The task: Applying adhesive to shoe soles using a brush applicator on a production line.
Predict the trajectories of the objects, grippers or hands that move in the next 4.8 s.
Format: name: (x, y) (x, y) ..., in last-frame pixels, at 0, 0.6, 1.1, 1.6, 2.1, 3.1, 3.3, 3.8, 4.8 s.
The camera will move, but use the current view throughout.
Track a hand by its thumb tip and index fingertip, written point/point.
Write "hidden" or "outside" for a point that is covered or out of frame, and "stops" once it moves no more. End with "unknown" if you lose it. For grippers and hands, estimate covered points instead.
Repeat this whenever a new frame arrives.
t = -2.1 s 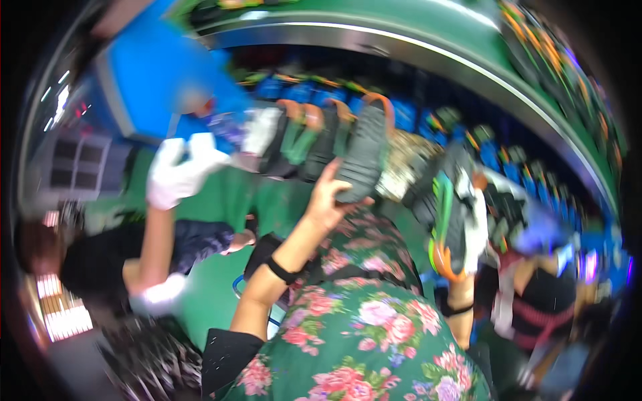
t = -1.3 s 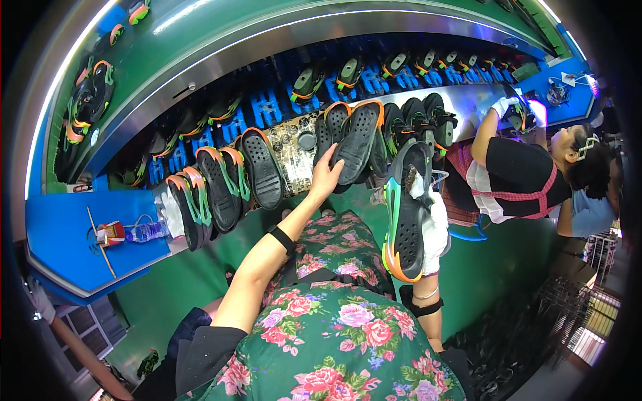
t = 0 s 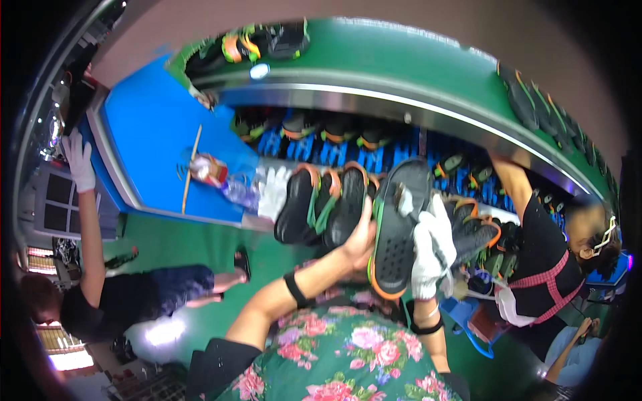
black sole with orange and green trim: (398, 229) (372, 217) (387, 217) (393, 212) (390, 204) (394, 185) (387, 181) (386, 170) (387, 159)
glue brush with feed tube: (416, 216) (391, 204) (404, 190) (404, 196) (409, 196) (396, 222) (403, 217) (393, 229) (408, 233)
left hand: (368, 196)/(408, 209) (334, 189)/(389, 194) (354, 193)/(398, 203) (363, 187)/(407, 197) (349, 188)/(403, 197) (349, 164)/(412, 192) (346, 159)/(410, 184) (338, 150)/(407, 171) (329, 141)/(412, 156)
right hand: (420, 226)/(424, 213) (394, 219)/(398, 207) (400, 220)/(400, 204) (407, 229)/(413, 214) (403, 240)/(407, 220) (395, 254)/(396, 240) (399, 255)/(402, 241) (397, 259)/(401, 247) (407, 260)/(414, 249)

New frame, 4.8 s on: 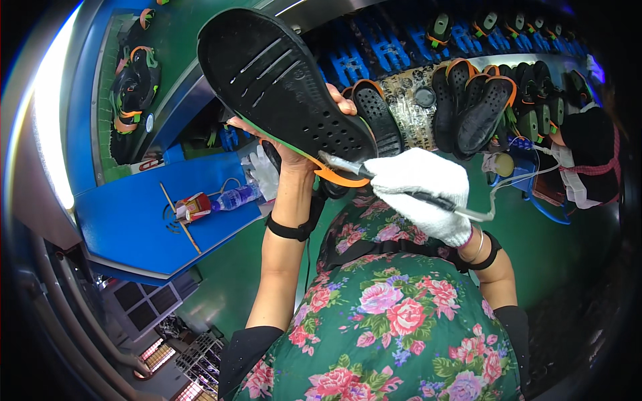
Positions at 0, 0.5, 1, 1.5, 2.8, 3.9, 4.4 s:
black sole with orange and green trim: (288, 98) (288, 91) (306, 94) (347, 117) (389, 145) (378, 124) (351, 95)
glue brush with feed tube: (361, 169) (352, 175) (366, 165) (358, 211) (413, 160) (394, 129) (359, 156)
left hand: (223, 133)/(310, 74) (220, 128)/(316, 70) (232, 115)/(330, 69) (265, 97)/(366, 84) (322, 152)/(378, 134) (340, 129)/(388, 110) (313, 106)/(393, 83)
right hand: (380, 200)/(377, 188) (371, 206)/(366, 194) (385, 193)/(382, 186) (383, 224)/(377, 216) (432, 186)/(429, 174) (417, 161)/(415, 150) (384, 190)/(377, 177)

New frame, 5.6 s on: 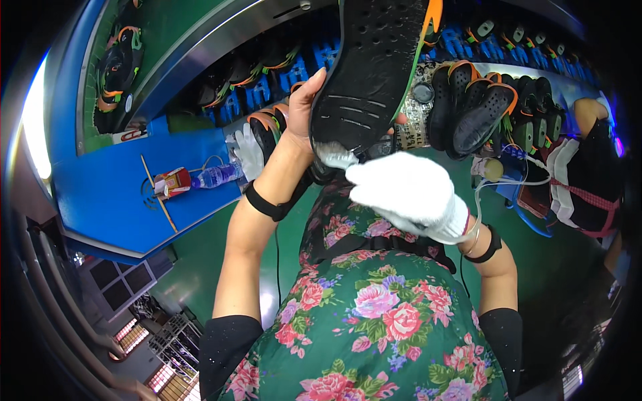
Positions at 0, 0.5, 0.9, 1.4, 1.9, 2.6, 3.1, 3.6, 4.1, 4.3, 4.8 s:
black sole with orange and green trim: (369, 68) (374, 77) (352, 102) (147, 61) (139, 36) stops
glue brush with feed tube: (349, 162) (354, 153) (381, 70) (396, 120) (442, 132) (462, 149) (404, 137) (383, 99) (376, 104) (377, 114) (355, 146)
black sole with orange and green trim: hidden hidden hidden hidden hidden outside (373, 186) (368, 157) (373, 147) (370, 142) (364, 124)
left hand: (310, 67)/(381, 67) (324, 66)/(366, 73) (314, 99)/(369, 97) (135, 78)/(170, 33) outside (174, 48)/(165, 42) (321, 121)/(380, 127) (315, 134)/(382, 123) (314, 129)/(368, 116) (306, 126)/(360, 108) (306, 117)/(372, 111)
right hand: (375, 200)/(363, 190) (379, 186)/(369, 174) (394, 106)/(390, 91) (414, 128)/(410, 113) (458, 136)/(455, 127) (476, 161)/(480, 146) (422, 163)/(408, 147) (398, 141)/(394, 123) (382, 159)/(373, 136) (394, 159)/(391, 141) (377, 185)/(365, 169)

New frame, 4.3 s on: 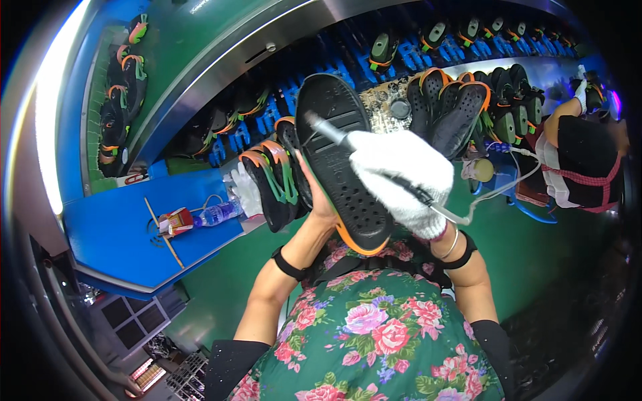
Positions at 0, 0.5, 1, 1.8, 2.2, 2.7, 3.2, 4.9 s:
glue brush with feed tube: (343, 139) (329, 171) (340, 163) (332, 194) (339, 184) (343, 187) (355, 183) (347, 186)
black sole with orange and green trim: (342, 165) (335, 150) (325, 144) (304, 128) (295, 118) (298, 107) (312, 121) (331, 173)
left hand: (292, 159)/(338, 136) (290, 151)/(350, 137) (262, 140)/(347, 127) (236, 136)/(321, 105) (226, 138)/(318, 107) (221, 139)/(310, 91) (242, 129)/(327, 104) (294, 181)/(312, 164)
right hand: (366, 178)/(359, 162) (355, 204)/(340, 191) (360, 208)/(344, 191) (360, 218)/(350, 208) (362, 213)/(356, 202) (365, 212)/(361, 204) (373, 204)/(370, 197) (364, 210)/(352, 196)

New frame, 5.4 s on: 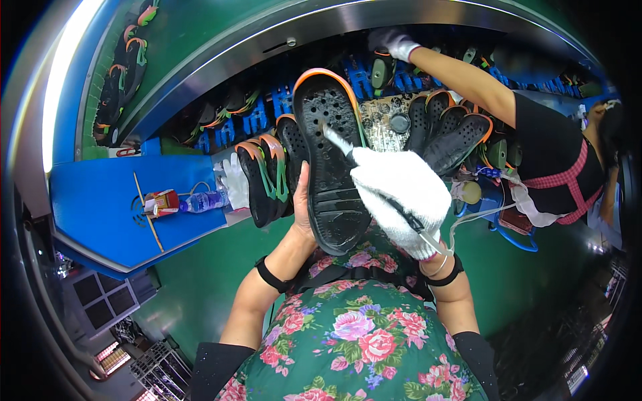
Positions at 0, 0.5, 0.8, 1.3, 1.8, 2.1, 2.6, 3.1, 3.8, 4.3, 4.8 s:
glue brush with feed tube: (348, 151) (351, 142) (347, 153) (336, 161) (334, 183) (340, 179) (322, 220) (319, 215) (336, 193) (329, 164) (362, 168)
black sole with orange and green trim: (333, 162) (346, 174) (341, 162) (328, 127) (304, 125) (310, 120) (331, 125) (333, 122) (329, 117) (300, 151) (137, 65)
left hand: (301, 161)/(347, 148) (318, 172)/(354, 163) (310, 162)/(351, 153) (294, 136)/(358, 118) (278, 123)/(339, 103) (275, 121)/(344, 105) (279, 118)/(353, 113) (286, 114)/(347, 117) (285, 117)/(353, 111) (259, 157)/(318, 145) (139, 93)/(172, 69)
right hand: (369, 189)/(363, 174) (370, 193)/(362, 173) (368, 196)/(358, 177) (351, 206)/(342, 192) (353, 218)/(347, 207) (356, 216)/(351, 204) (349, 247)/(338, 238) (347, 240)/(334, 230) (355, 217)/(348, 209) (359, 168)/(353, 155) (384, 174)/(378, 159)

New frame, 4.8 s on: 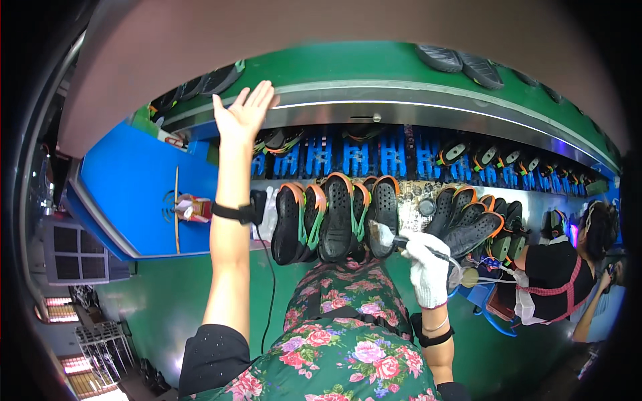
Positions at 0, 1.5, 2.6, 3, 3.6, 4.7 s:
glue brush with feed tube: (397, 240) (393, 242) (370, 236) (368, 246) (370, 244) (373, 258)
black sole with orange and green trim: (439, 57) (365, 272) (369, 237) (360, 232) (364, 219) (357, 201)
left hand: (214, 94)/(249, 86) (336, 230)/(390, 255) (331, 217)/(376, 217) (328, 220)/(359, 206) (323, 203)/(388, 223) (304, 182)/(380, 189)
right hand: (413, 248)/(412, 235) (408, 253)/(406, 235) (381, 267)/(375, 252) (383, 272)/(382, 260) (374, 277)/(373, 263) (384, 285)/(385, 272)

